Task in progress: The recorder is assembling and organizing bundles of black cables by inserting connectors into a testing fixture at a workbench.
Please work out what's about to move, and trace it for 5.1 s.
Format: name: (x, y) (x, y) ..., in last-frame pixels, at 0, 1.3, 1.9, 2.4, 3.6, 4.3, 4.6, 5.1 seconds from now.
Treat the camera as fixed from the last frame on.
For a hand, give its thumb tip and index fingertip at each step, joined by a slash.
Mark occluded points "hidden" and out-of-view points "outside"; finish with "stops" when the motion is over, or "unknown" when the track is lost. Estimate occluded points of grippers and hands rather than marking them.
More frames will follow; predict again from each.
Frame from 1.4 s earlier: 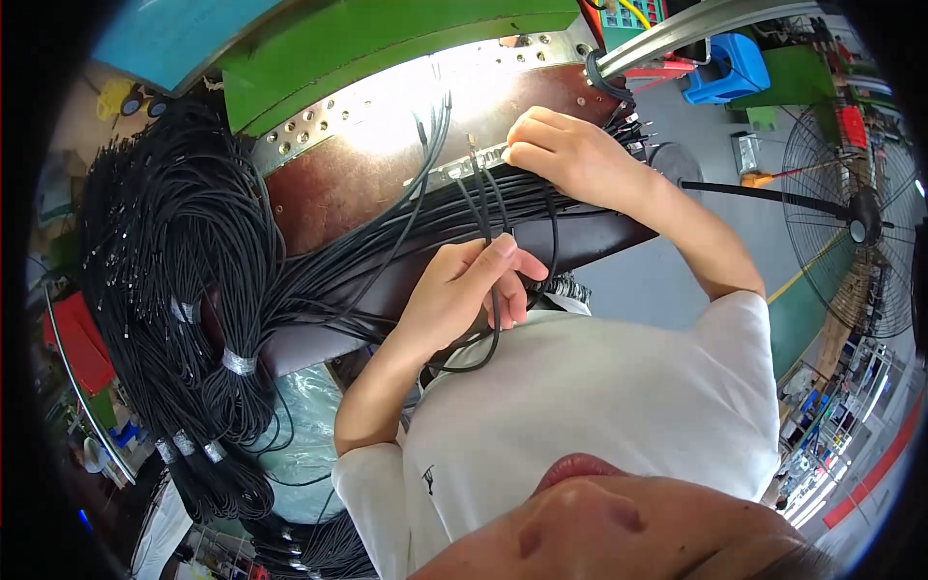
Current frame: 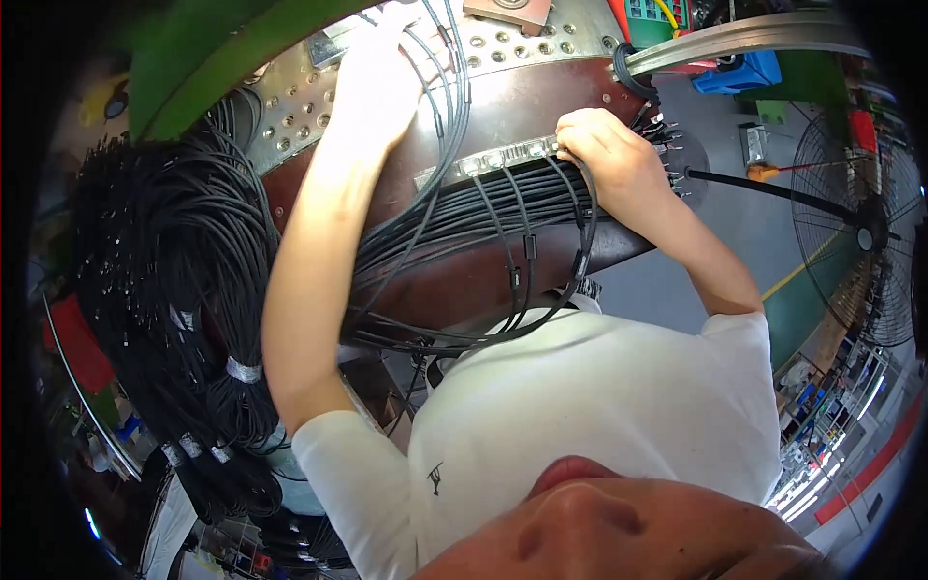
metal connector fixture bar: (505, 157) (500, 166) (394, 11) (402, 22) hidden hidden hidden hidden
metal connector fixture bar: (384, 20) (424, 109) (436, 101) (436, 101) (436, 101) (436, 101) (436, 101) (470, 87)
small bunch of black cables: (450, 123) (159, 276) hidden hidden hidden hidden hidden hidden
small bunch of black cables: (529, 275) (534, 280) (416, 172) (438, 143) (471, 149) stops
black plastic molding runner: hidden (423, 122) (443, 118) (443, 118) (443, 118) (443, 118) (443, 118) (477, 103)
left hand: (407, 16)/(427, 14) (106, 351)/(130, 334) (393, 64)/(421, 92) (343, 26)/(336, 18) (384, 346)/(375, 340) (382, 316)/(371, 307) (459, 360)/(462, 326) (371, 276)/(335, 219)
right hand: (572, 153)/(568, 140) (496, 93)/(485, 61) (444, 37)/(428, 21) (463, 18)/(447, 6) (618, 250)/(614, 233) (608, 236)/(606, 222) (698, 179)/(701, 158) (501, 93)/(494, 66)

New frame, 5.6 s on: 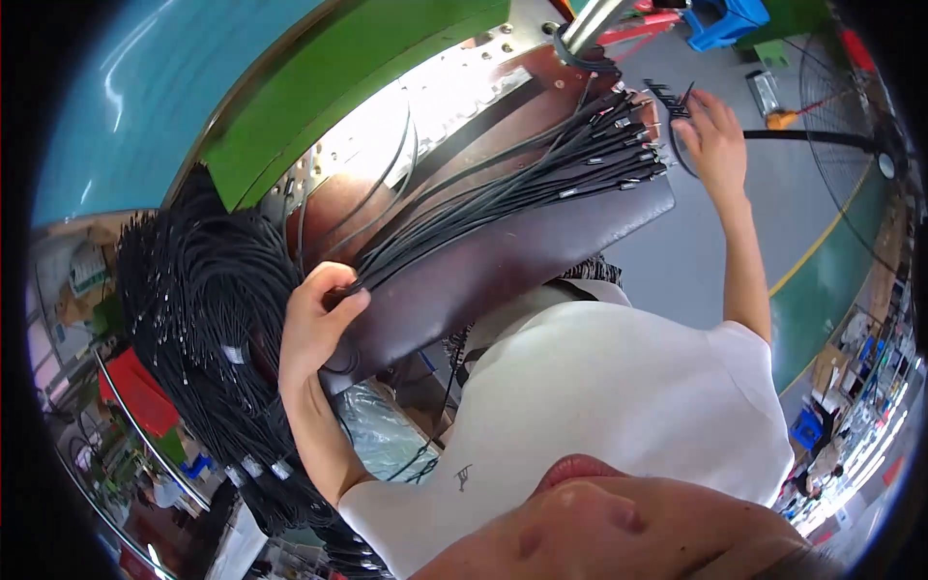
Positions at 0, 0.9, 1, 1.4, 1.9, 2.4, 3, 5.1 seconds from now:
metal connector fixture bar: (471, 116) (471, 116) (471, 116) (471, 116) (469, 149) (489, 167) (475, 173) (486, 174)
small bunch of black cables: (355, 287) (503, 231) (489, 241) (476, 240) (472, 231) (457, 257) (479, 265) (533, 256)
left hand: (367, 291)/(362, 282) (505, 242)/(525, 248) (487, 245)/(511, 245) (484, 247)/(493, 240) (470, 239)/(493, 222) (451, 262)/(476, 252) (460, 263)/(487, 250) (505, 251)/(484, 206)
right hand: (680, 121)/(686, 101) (481, 214)/(453, 212) (472, 227)/(441, 217) (438, 173)/(412, 180) (487, 141)/(473, 118) (483, 186)/(471, 178) (475, 164)/(456, 159) (545, 147)/(542, 140)

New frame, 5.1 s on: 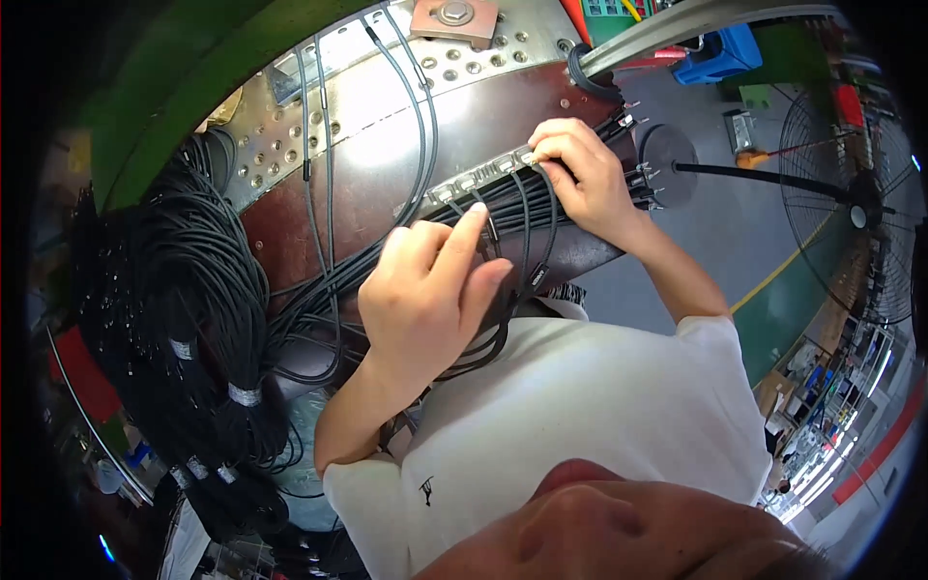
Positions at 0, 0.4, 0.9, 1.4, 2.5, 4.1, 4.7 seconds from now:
metal connector fixture bar: (341, 39) (341, 39) (345, 27) (406, 101) (425, 117) stops
metal connector fixture bar: (478, 177) (489, 169) (481, 183) (481, 183) (357, 36) hidden hidden
small bunch of black cables: (423, 138) (423, 138) (404, 121) (180, 297) hidden hidden hidden
small bunch of black cables: (515, 268) (520, 263) (522, 267) (522, 267) (402, 160) (376, 205) (376, 205)
black plastic molding runner: hidden hidden hidden (403, 110) (435, 141) stops
left hand: (497, 263)/(483, 213) (322, 164)/(332, 136) (360, 45)/(407, 47) (124, 352)/(143, 318) (311, 49)/(320, 59) (375, 359)/(367, 350) (363, 338)/(355, 326)
right hand: (542, 158)/(542, 151) (548, 154)/(542, 143) (410, 8)/(398, 1) (438, 96)/(426, 75) (393, 20)/(392, 14) (611, 246)/(611, 220) (592, 235)/(587, 224)

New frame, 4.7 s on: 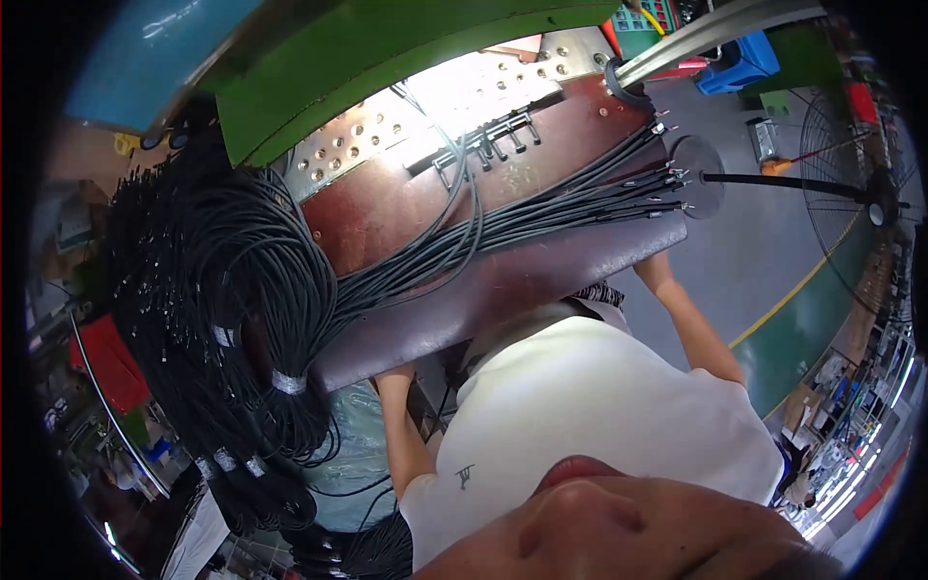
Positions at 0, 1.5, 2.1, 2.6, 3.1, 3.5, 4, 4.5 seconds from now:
metal connector fixture bar: (483, 128) (483, 128) (483, 128) (479, 127) (509, 170) (513, 169) (514, 169) (527, 162)
small bunch of black cables: hidden (660, 167) (519, 241) (490, 254) (497, 273) (502, 283) (525, 287) (531, 285)
left hand: (403, 341)/(396, 329) (646, 178)/(637, 198) (523, 248)/(538, 245) (486, 243)/(516, 234) (492, 258)/(511, 245) (489, 258)/(523, 259) (505, 254)/(539, 266) (519, 248)/(552, 261)
right hand: (627, 244)/(622, 234) (635, 226)/(631, 207) (520, 176)/(479, 191) (503, 120)/(506, 92) (527, 189)/(515, 180) (498, 188)/(496, 178) (516, 179)/(518, 171) (515, 176)/(514, 169)

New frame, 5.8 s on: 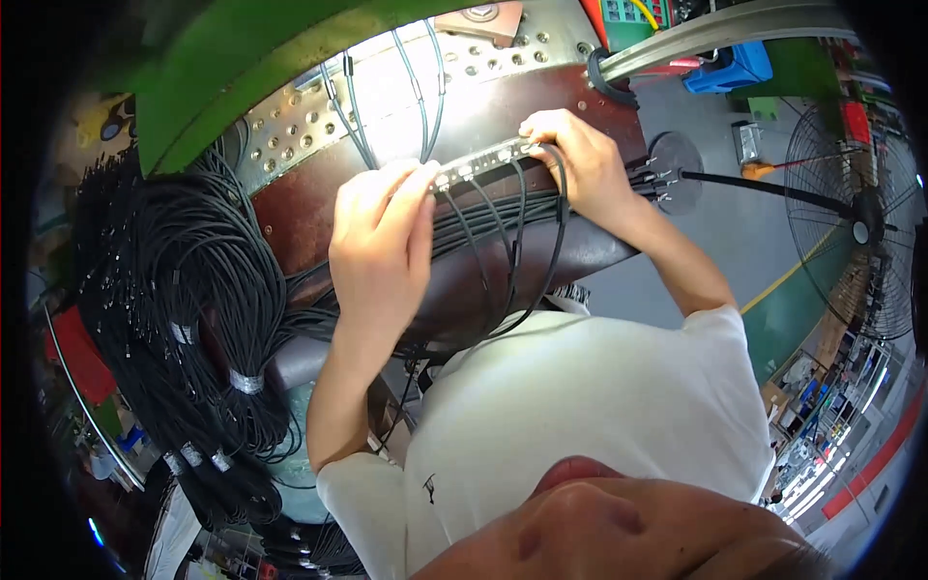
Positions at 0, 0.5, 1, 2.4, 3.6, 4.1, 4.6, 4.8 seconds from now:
metal connector fixture bar: (493, 157) (479, 163) (476, 172) (467, 179) (374, 38) (368, 37) hidden hidden
metal connector fixture bar: hidden (373, 33) (370, 27) (410, 111) stops
small bunch of black cables: (515, 268) (516, 257) (516, 268) (519, 273) (423, 160) (419, 166) (416, 176) (416, 176)
left hand: (431, 204)/(435, 173) (327, 105)/(327, 83) (392, 46)/(429, 42) (422, 242)/(452, 236) (317, 56)/(331, 25) (313, 71)/(311, 37) (375, 350)/(369, 343) (366, 342)/(359, 330)
right hand: (535, 148)/(540, 133) (542, 146)/(534, 136) (486, 44)/(459, 33) (490, 175)/(474, 156) (388, 12)/(395, 15) (425, 28)/(431, 37) (610, 249)/(613, 231) (603, 241)/(602, 232)

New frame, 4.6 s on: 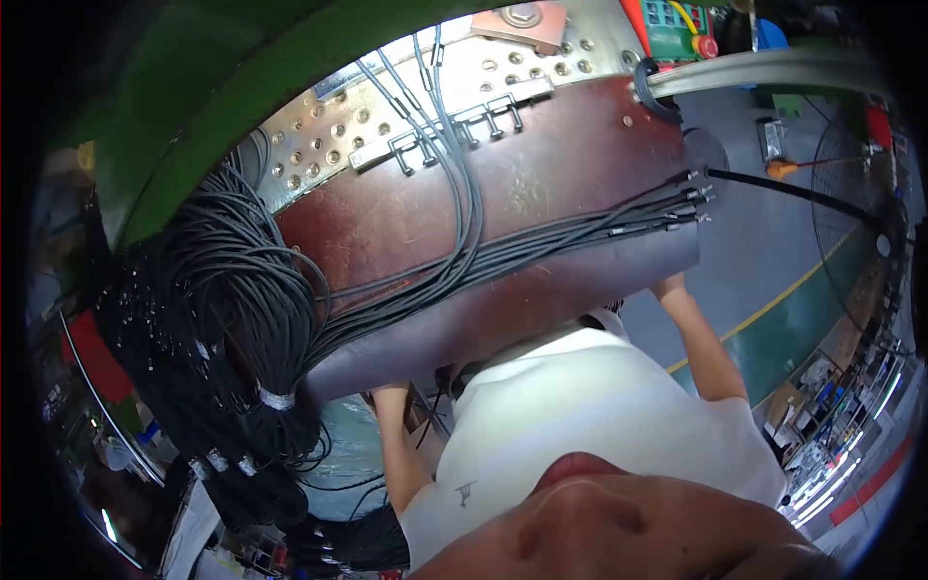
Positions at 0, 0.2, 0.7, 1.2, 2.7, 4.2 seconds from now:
metal connector fixture bar: (452, 123) (452, 123) (452, 123) (438, 127) (598, 142) (541, 188)
small bunch of black cables: hidden hidden hidden hidden (569, 250) (503, 295)
black plastic molding runner: (458, 138) (458, 138) (458, 138) (438, 143) hidden hidden
left hand: (406, 354)/(400, 346) (397, 345)/(389, 333) (399, 334)/(389, 319) (593, 287)/(591, 213) (563, 261)/(567, 263) (491, 272)/(534, 273)
right hand: (644, 258)/(647, 240) (638, 250)/(638, 241) (634, 244)/(638, 229) (490, 147)/(486, 95) (602, 195)/(534, 208) (517, 209)/(510, 202)

